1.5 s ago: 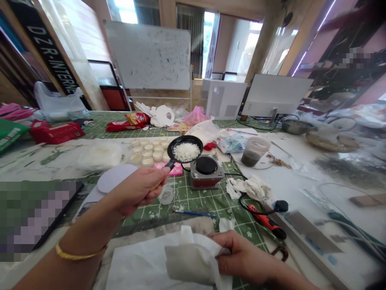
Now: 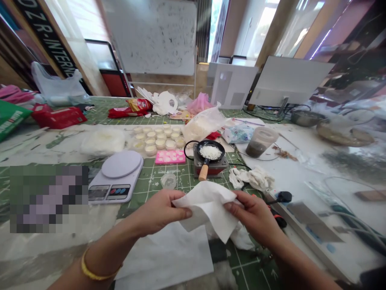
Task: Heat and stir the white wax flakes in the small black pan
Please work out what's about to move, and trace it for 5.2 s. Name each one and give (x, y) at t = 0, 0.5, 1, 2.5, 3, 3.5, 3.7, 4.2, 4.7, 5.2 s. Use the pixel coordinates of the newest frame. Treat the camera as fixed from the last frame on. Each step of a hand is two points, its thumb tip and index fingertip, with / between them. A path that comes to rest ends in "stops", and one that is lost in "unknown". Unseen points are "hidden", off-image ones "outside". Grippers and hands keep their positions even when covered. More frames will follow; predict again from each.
white paper towel sheet: (207, 206) (216, 223) (230, 235) (189, 236) (146, 193) (127, 173) (122, 168) (117, 162) stops
crumpled white tissue: (242, 238) (242, 238) (242, 238) (242, 238) (242, 238) (242, 238) (242, 238) (242, 238) (242, 238) (223, 219)
left hand: (193, 214)/(193, 213) (176, 250)/(191, 198) (199, 240)/(200, 224) (191, 226)/(184, 235) unknown
right hand: (225, 205)/(219, 199) (230, 208)/(228, 208) (231, 203)/(229, 198) (205, 229)/(200, 209) (212, 223)/(207, 220) (235, 208)/(233, 201) (236, 193)/(245, 174) (221, 180)/(216, 169) (211, 188)/(213, 173) (231, 223)/(228, 221)

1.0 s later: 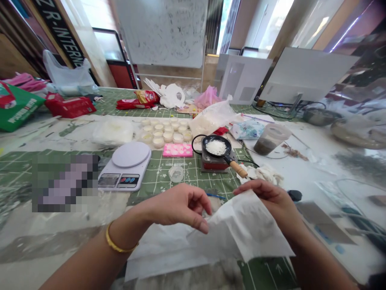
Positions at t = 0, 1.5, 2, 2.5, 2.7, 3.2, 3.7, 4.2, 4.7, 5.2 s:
white paper towel sheet: (244, 227) (202, 225) (157, 182) (137, 163) (132, 158) (128, 152) stops
crumpled white tissue: (243, 229) (243, 229) (243, 229) (243, 229) (243, 229) (243, 229) (243, 229) (231, 213) (245, 221) (244, 195)
left hand: (212, 230)/(211, 215) (203, 216)/(196, 224) unknown
right hand: (243, 198)/(240, 192) (216, 220)/(209, 201) (222, 216)/(216, 213) (245, 202)/(242, 196) (246, 188)/(255, 170) (231, 175)/(226, 164) (221, 182)/(223, 167) (238, 217)/(234, 216) (242, 209)/(245, 215) (251, 206)/(246, 203)

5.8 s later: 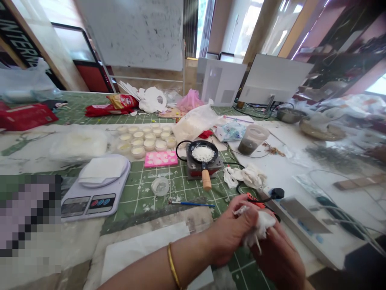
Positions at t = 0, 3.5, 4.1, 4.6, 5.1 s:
crumpled white tissue: (256, 223) (230, 207) stops
thin blue stirring stick: (192, 204) (213, 144) (221, 141) (219, 145) (221, 142)
dark brown metal tool: (271, 249) (271, 249) (271, 249) (284, 241) (285, 257)
left hand: (255, 210)/(257, 204) (189, 175)/(182, 183) (260, 253)/(252, 250) (273, 257)/(270, 249) (281, 232)/(287, 236)
right hand: (269, 225)/(256, 213) (221, 136)/(218, 146) (223, 136)/(224, 146) (220, 140)/(222, 149) (223, 137)/(220, 143)

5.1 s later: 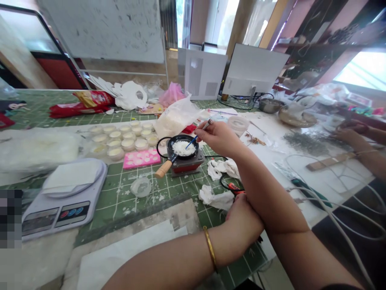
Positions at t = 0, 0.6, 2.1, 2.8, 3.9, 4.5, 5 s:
crumpled white tissue: (215, 198) (222, 209) (204, 227) stops
thin blue stirring stick: (197, 136) (191, 139) (191, 134) (188, 138) (187, 141) stops
dark brown metal tool: (259, 238) (249, 206) (249, 206) (249, 206) hidden hidden hidden
left hand: (258, 216)/(264, 219) (209, 212)/(209, 211) (155, 158)/(144, 171) (158, 154)/(150, 165) (159, 156)/(148, 167) stops
right hand: (197, 131)/(196, 137) (195, 131)/(196, 140) (194, 129)/(195, 136) (193, 134)/(192, 140) (193, 137)/(193, 144) (190, 138)/(189, 143) (189, 136)/(189, 144)

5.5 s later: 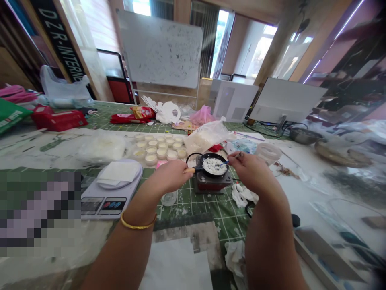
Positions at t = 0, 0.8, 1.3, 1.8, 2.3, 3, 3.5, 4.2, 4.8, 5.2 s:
thin blue stirring stick: (226, 163) (230, 166) (227, 162) (228, 156) (230, 165) (229, 163) (216, 163) (222, 167) (227, 167) (227, 158)
right hand: (231, 159)/(230, 165) (233, 159)/(230, 168) (232, 157)/(229, 163) (229, 153)/(226, 156) (235, 159)/(232, 166) (233, 161)/(231, 167) (221, 162)/(216, 164) (225, 162)/(223, 169) (226, 161)/(225, 167) (227, 155)/(223, 157)

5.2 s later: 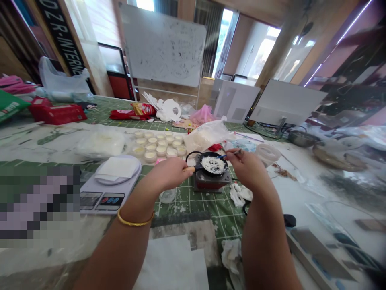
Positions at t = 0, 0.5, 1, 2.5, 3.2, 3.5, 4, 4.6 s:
thin blue stirring stick: (227, 157) (224, 167) (224, 159) (220, 157) (222, 156) (225, 157) (234, 154) (238, 157)
right hand: (227, 154)/(223, 156) (230, 161)/(226, 170) (230, 155)/(226, 163) (225, 154)/(220, 157) (225, 158)/(220, 160) (229, 152)/(225, 159) (240, 147)/(235, 156) (244, 150)/(240, 159)

